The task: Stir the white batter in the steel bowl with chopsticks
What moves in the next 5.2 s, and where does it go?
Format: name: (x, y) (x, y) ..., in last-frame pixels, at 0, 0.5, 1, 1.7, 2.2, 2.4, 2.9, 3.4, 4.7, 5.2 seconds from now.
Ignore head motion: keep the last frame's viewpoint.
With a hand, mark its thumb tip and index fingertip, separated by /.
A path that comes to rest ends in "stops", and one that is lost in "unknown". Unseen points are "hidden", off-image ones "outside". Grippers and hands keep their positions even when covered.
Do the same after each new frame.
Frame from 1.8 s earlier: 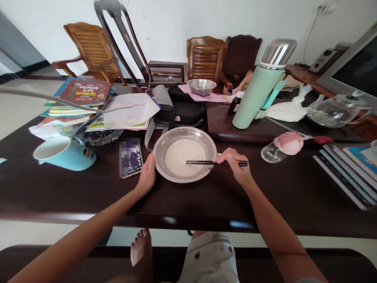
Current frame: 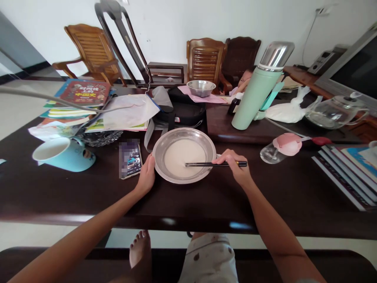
pair of black chopsticks: (216, 164) (204, 163) (216, 162) (217, 162) (205, 165) (217, 163) (204, 165) (215, 161) (209, 161) (210, 166)
right hand: (222, 156)/(212, 165) (214, 163)/(206, 166) (219, 157)/(209, 163) (220, 156)/(210, 163) (215, 162)/(205, 165) (221, 157)/(209, 162) (214, 163)/(205, 166) (219, 158)/(209, 163) stops

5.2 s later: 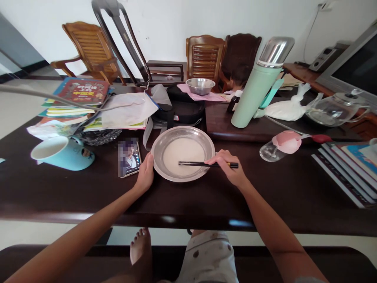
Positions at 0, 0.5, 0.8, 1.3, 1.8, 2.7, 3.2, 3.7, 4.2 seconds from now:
pair of black chopsticks: (209, 164) (206, 158) (203, 160) (216, 160) (203, 164) (213, 164) (205, 160) (214, 163) (203, 161)

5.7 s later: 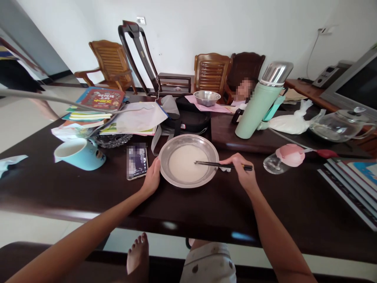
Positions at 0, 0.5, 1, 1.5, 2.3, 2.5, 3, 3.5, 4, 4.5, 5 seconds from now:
pair of black chopsticks: (223, 165) (211, 169) (217, 163) (216, 170) (214, 164) (215, 170) (215, 163) (217, 169) (213, 164) (220, 169) (211, 165)
right hand: (227, 159)/(217, 166) (221, 164)/(213, 170) (223, 162)/(214, 166) (225, 162)/(214, 168) (222, 164)/(214, 168) (224, 162)/(214, 169) (221, 163)/(213, 167) (225, 161)/(215, 168) (220, 164)/(212, 168) (227, 160)/(215, 166) (219, 166)/(211, 168)

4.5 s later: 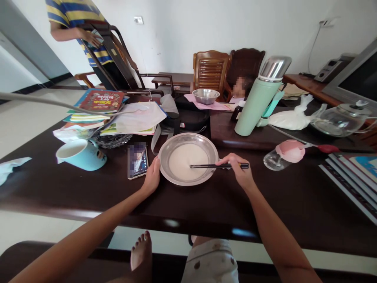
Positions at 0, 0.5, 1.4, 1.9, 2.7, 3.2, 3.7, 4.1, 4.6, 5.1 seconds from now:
pair of black chopsticks: (219, 166) (210, 163) (216, 167) (213, 163) (220, 165) (208, 166) (220, 163) (219, 166) (209, 164) (220, 166)
right hand: (225, 157)/(214, 164) (218, 164)/(210, 165) (225, 158)/(213, 165) (221, 162)/(212, 165) (225, 157)/(214, 164) (218, 164)/(210, 168) (224, 158)/(214, 164) (225, 158)/(214, 165) (219, 163)/(210, 167) (225, 158)/(214, 165)

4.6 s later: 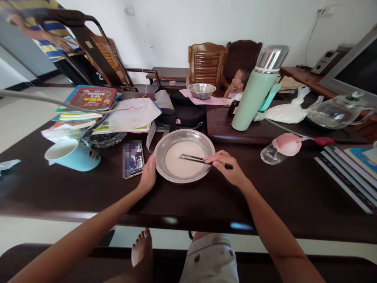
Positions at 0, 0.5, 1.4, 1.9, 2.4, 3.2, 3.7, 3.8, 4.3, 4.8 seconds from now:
pair of black chopsticks: (206, 161) (217, 163) (213, 160) (212, 164) (210, 159) (217, 162) (206, 164) (214, 159) (212, 164) (210, 159)
right hand: (216, 160)/(208, 164) (222, 155)/(212, 162) (218, 158)/(209, 162) (219, 156)/(210, 163) (217, 158)/(209, 163) (222, 154)/(211, 161) (216, 160)/(208, 165) (219, 157)/(211, 163) (219, 157)/(210, 164) (217, 159)/(208, 162)

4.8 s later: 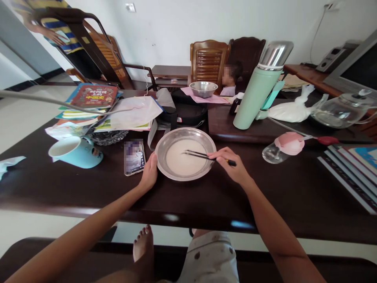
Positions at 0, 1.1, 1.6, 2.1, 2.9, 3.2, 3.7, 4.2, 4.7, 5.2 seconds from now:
pair of black chopsticks: (211, 157) (217, 157) (209, 163) (218, 158) (212, 164) (216, 163) (209, 158) (218, 162) (207, 161) (216, 161)

